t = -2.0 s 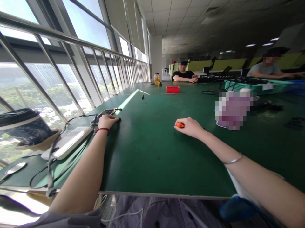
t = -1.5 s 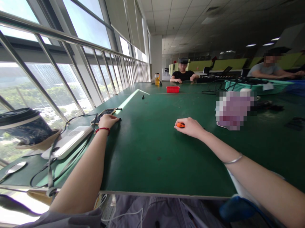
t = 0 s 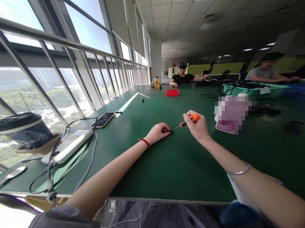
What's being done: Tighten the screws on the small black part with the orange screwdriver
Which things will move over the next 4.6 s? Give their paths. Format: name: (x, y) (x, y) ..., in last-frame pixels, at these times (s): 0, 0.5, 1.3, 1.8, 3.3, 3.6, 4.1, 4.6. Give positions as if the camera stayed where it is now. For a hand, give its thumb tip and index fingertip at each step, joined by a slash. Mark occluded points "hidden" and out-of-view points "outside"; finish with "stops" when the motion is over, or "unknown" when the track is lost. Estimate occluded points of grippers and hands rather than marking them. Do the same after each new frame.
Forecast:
right hand: (184, 115)/(188, 123) (185, 115)/(189, 122) (181, 114)/(185, 112) (183, 118)/(187, 114) (183, 117)/(186, 122) (183, 116)/(186, 122) (183, 116)/(187, 115) (182, 116)/(186, 114)

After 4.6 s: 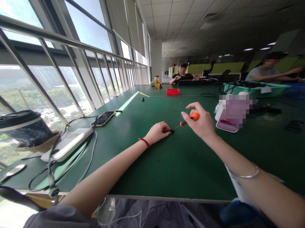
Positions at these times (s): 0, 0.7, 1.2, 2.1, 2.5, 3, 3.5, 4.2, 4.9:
orange screwdriver: (187, 121) (183, 118) (182, 117) (184, 120) (185, 122) (184, 122) (183, 122) (183, 120) (184, 123)
right hand: (182, 114)/(186, 112) (181, 118)/(182, 111) (181, 119)/(182, 110) (180, 116)/(183, 111) (179, 117)/(181, 116) (179, 117)/(181, 115) (179, 117)/(181, 116) (178, 118)/(185, 105) (179, 118)/(180, 117)

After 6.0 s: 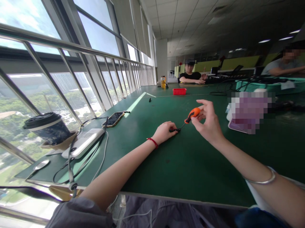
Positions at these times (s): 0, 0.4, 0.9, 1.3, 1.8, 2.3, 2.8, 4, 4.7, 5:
orange screwdriver: (191, 117) (193, 122) (193, 119) (193, 122) (193, 122) (193, 121) (192, 120) (193, 124) (191, 125) (191, 125)
right hand: (190, 118)/(195, 104) (190, 118)/(191, 112) (189, 118)/(191, 109) (188, 118)/(189, 114) (188, 118)/(190, 112) (189, 117)/(191, 113) (188, 119)/(190, 110) (188, 119)/(192, 126) (186, 122)/(189, 127) (186, 122)/(189, 126)

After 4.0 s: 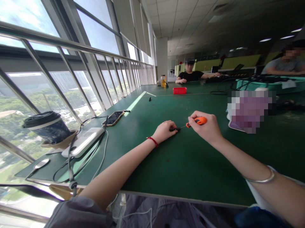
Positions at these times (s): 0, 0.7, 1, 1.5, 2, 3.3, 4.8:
right hand: (189, 119)/(192, 125) (186, 121)/(189, 126) (186, 121)/(189, 125) (185, 120)/(187, 118) (185, 119)/(187, 115) (183, 121)/(186, 118) (187, 119)/(189, 111)

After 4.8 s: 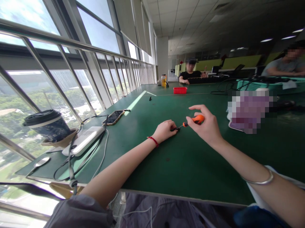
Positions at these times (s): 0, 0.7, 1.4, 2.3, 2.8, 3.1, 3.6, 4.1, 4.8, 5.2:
orange screwdriver: (191, 122) (191, 123) (192, 113) (184, 126) (183, 126) (184, 126) (184, 126) (184, 126) (192, 116) (194, 117)
right hand: (187, 119)/(189, 111) (185, 119)/(189, 111) (191, 115)/(189, 114) (183, 130)/(181, 128) (183, 131)/(181, 129) (183, 131)/(181, 130) (183, 131)/(182, 129) (183, 130)/(182, 128) (191, 115)/(192, 114) (192, 113)/(195, 116)

